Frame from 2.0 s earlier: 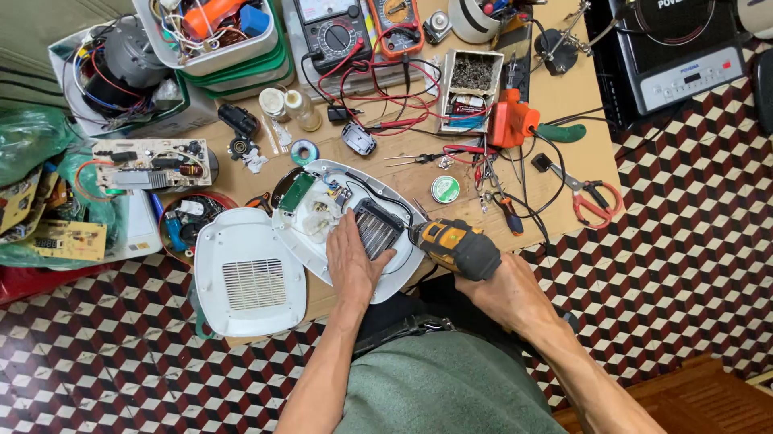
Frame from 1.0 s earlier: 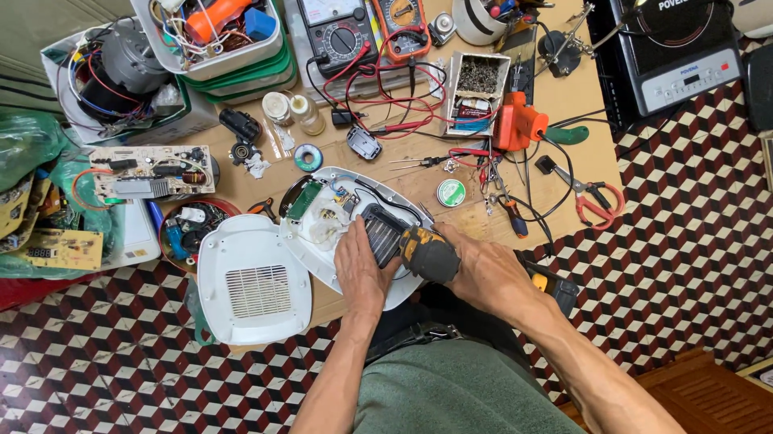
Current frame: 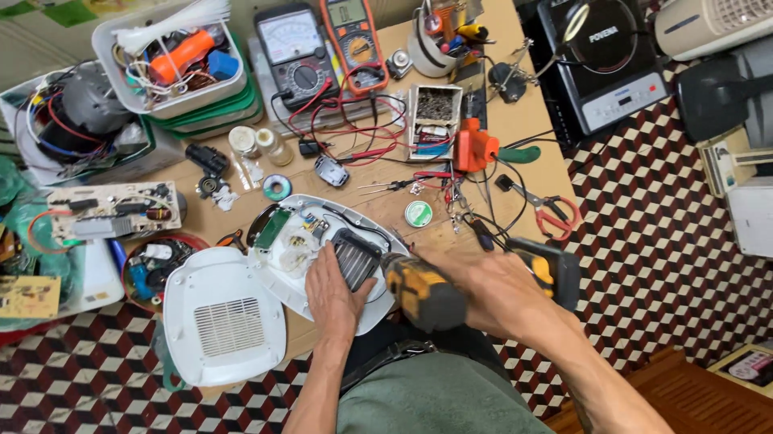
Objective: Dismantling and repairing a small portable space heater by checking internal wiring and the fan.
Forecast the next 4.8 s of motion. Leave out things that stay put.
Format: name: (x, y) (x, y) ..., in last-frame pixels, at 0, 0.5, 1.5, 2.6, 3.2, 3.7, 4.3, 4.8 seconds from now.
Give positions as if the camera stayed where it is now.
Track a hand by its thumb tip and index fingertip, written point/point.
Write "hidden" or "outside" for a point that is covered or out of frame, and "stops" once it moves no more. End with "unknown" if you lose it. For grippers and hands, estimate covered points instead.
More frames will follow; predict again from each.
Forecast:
yellow and black cordless drill: (441, 293) (599, 247) (552, 222) stops
white heater housing with heating element: (330, 263) (330, 263) (330, 263) (319, 261) (320, 266) (341, 248) (354, 242) (355, 240)
left hand: (373, 284)/(326, 244) (376, 281)/(325, 239) (369, 281)/(315, 245) (365, 285)/(312, 248) (313, 315)/(298, 308) (353, 303)/(320, 276) (375, 290)/(326, 274) (379, 286)/(326, 273)
right hand: (453, 301)/(421, 243) (595, 236)/(584, 234) (406, 257)/(393, 241) (365, 252)/(357, 209) (361, 256)/(358, 214) (383, 245)/(384, 213) (384, 243)/(386, 231) (380, 249)/(381, 240)

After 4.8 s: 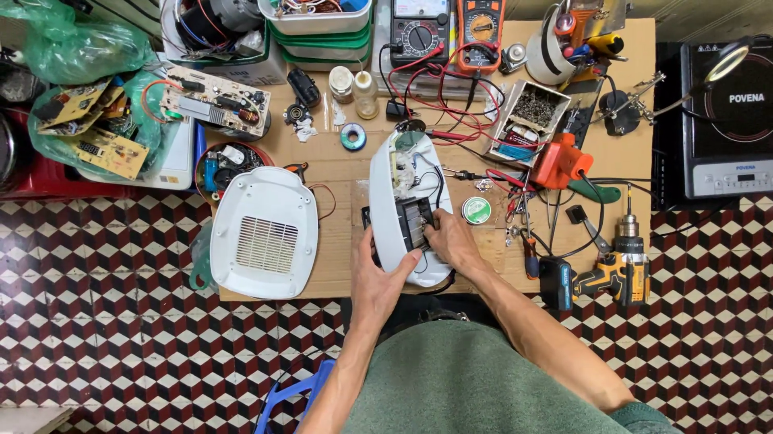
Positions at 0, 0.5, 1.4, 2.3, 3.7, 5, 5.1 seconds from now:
white heater housing with heating element: (409, 207) (410, 208) (411, 208) (412, 209) (403, 212) (388, 211) (388, 211)
crumpled white tissue: (403, 172) (403, 172) (403, 172) (403, 172) (403, 172) (307, 175) (318, 178)
left hand: (418, 255)/(372, 226) (419, 254)/(372, 226) (419, 256)/(371, 227) (420, 256)/(373, 227) (368, 256)/(353, 226) (328, 254)/(323, 229) (328, 254)/(321, 229)
right hand: (426, 228)/(431, 222) (427, 224)/(433, 220) (426, 222)/(434, 225) (439, 245)/(433, 231) (449, 262)/(470, 238) (346, 167)/(347, 170) (365, 160)/(365, 164)

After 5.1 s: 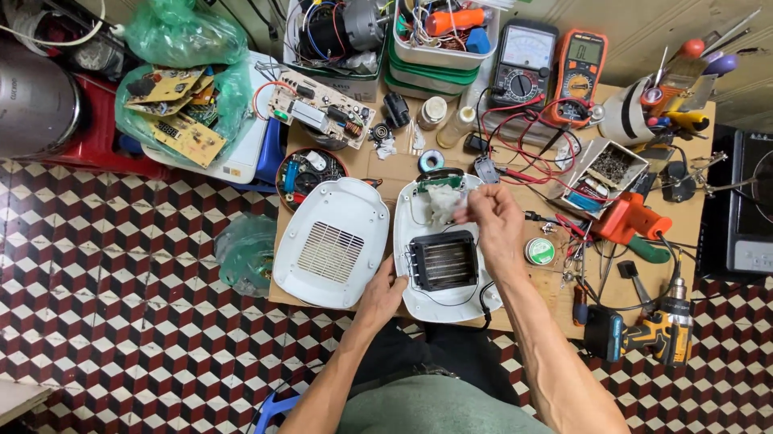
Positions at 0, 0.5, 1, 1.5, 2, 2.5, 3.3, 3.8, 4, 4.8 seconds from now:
crumpled white tissue: (442, 204) (431, 231) hidden hidden hidden (383, 138) (381, 149) stops
left hand: (405, 275)/(396, 249) (395, 254)/(385, 229) (427, 237)/(426, 235) (429, 231)/(437, 217) (420, 240)/(419, 241) (387, 163)/(384, 143) (424, 261)/(419, 244) (448, 282)/(438, 246) (421, 233)/(420, 216) (299, 233)/(295, 230)
right hand: (475, 193)/(472, 196) (422, 270)/(424, 261) (466, 286)/(463, 273) (481, 279)/(481, 269) (474, 285)/(474, 275) (491, 282)/(488, 273) (502, 286)/(515, 275) (505, 286)/(517, 272) (516, 285)/(531, 273) (497, 265)/(515, 248)

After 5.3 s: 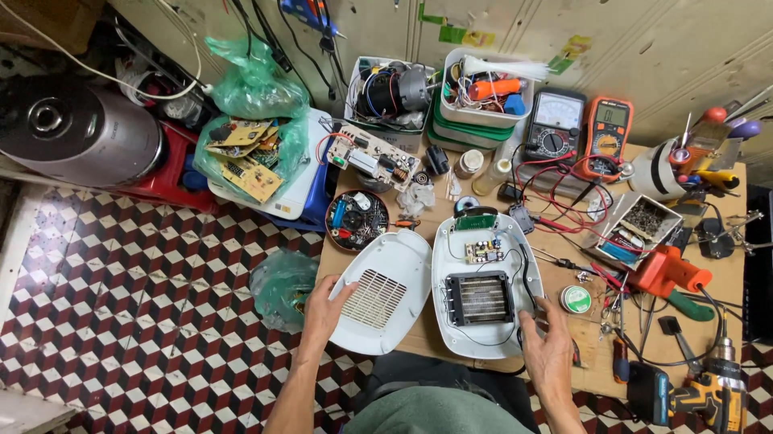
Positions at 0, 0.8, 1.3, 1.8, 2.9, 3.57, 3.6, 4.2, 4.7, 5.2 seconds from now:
white heater cover with grille: (379, 293) (310, 316) (327, 338) (338, 336) (358, 317) stops
black square cooling fan: hidden (390, 257) (379, 258) (322, 270) (518, 301) (532, 303) (532, 304) (526, 303) (491, 280) (505, 292)
left hand: (354, 285)/(347, 283) (269, 324)/(273, 326) (287, 342)/(292, 349) (311, 317)/(311, 317) (490, 303)/(493, 281) (496, 311)/(493, 289) (497, 313)/(494, 290) (490, 314)/(483, 293) (457, 289)/(459, 274) (457, 293)/(459, 273)
right hand: (524, 314)/(538, 299) (414, 308)/(416, 282) (397, 270)/(384, 234) (336, 314)/(335, 232) (509, 341)/(539, 265) (531, 326)/(539, 297) (529, 327)/(537, 298) (523, 313)/(515, 296) (579, 293)/(558, 306) (582, 285)/(545, 269)

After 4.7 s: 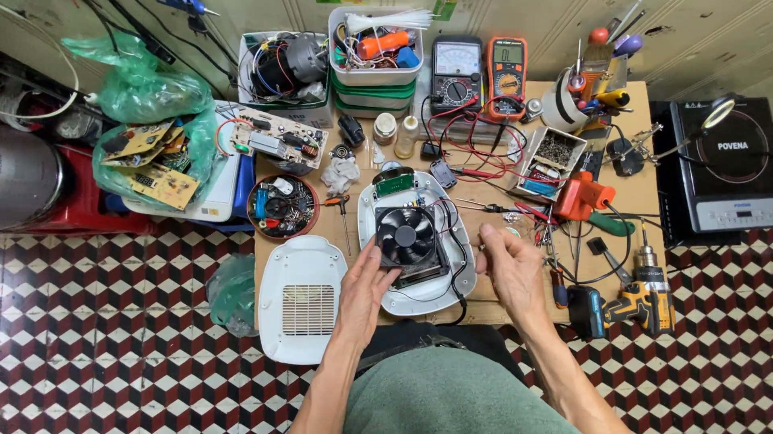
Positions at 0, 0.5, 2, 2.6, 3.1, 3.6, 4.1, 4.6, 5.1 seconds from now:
black square cooling fan: (406, 236) (411, 246) (393, 214) (420, 253) (418, 259) (417, 256) (426, 255) stops
left hand: (375, 253)/(381, 237) (371, 257)/(378, 236) (365, 234)/(370, 221) (397, 271)/(397, 264) (405, 284)/(392, 267) (402, 280)/(391, 265) (426, 290)/(416, 229) stops
right hand: (485, 231)/(472, 247) (479, 223)/(450, 215) (475, 193)/(457, 189) (441, 258)/(443, 248) (443, 265)/(443, 253) (438, 265)/(443, 250) (480, 274)/(485, 258) (465, 281)/(474, 260) (467, 280)/(474, 261)

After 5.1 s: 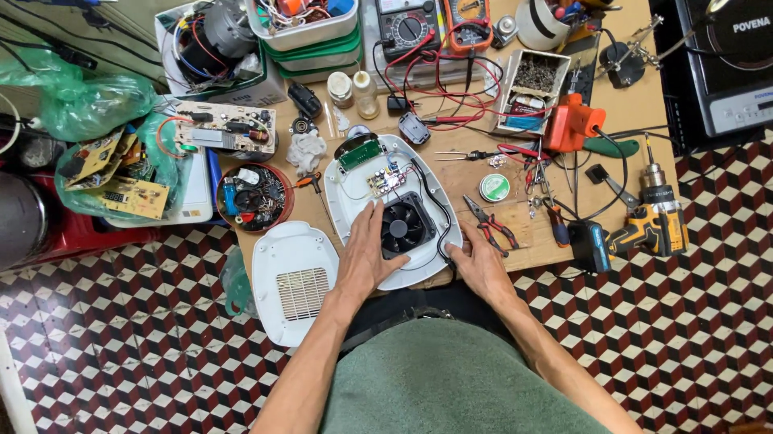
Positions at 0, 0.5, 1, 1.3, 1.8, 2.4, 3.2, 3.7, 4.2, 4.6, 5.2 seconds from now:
black square cooling fan: (399, 227) (401, 224) (401, 224) (401, 224) (390, 229) (383, 227) (383, 223) (384, 225) (392, 224) (425, 221) (430, 226)
left hand: (405, 262)/(380, 203) (399, 264)/(366, 202) (397, 260)/(373, 207) (398, 263)/(368, 206) (333, 245)/(316, 227) (338, 243)/(320, 222) (338, 241)/(324, 221) stops
right hand: (448, 246)/(454, 223) (457, 239)/(460, 219) (443, 247)/(437, 226) (442, 250)/(439, 227) (375, 256)/(400, 196) (367, 256)/(407, 195) (364, 256)/(395, 194) (365, 256)/(395, 196) (375, 254)/(410, 194) (404, 252)/(451, 192) (414, 260)/(454, 195)

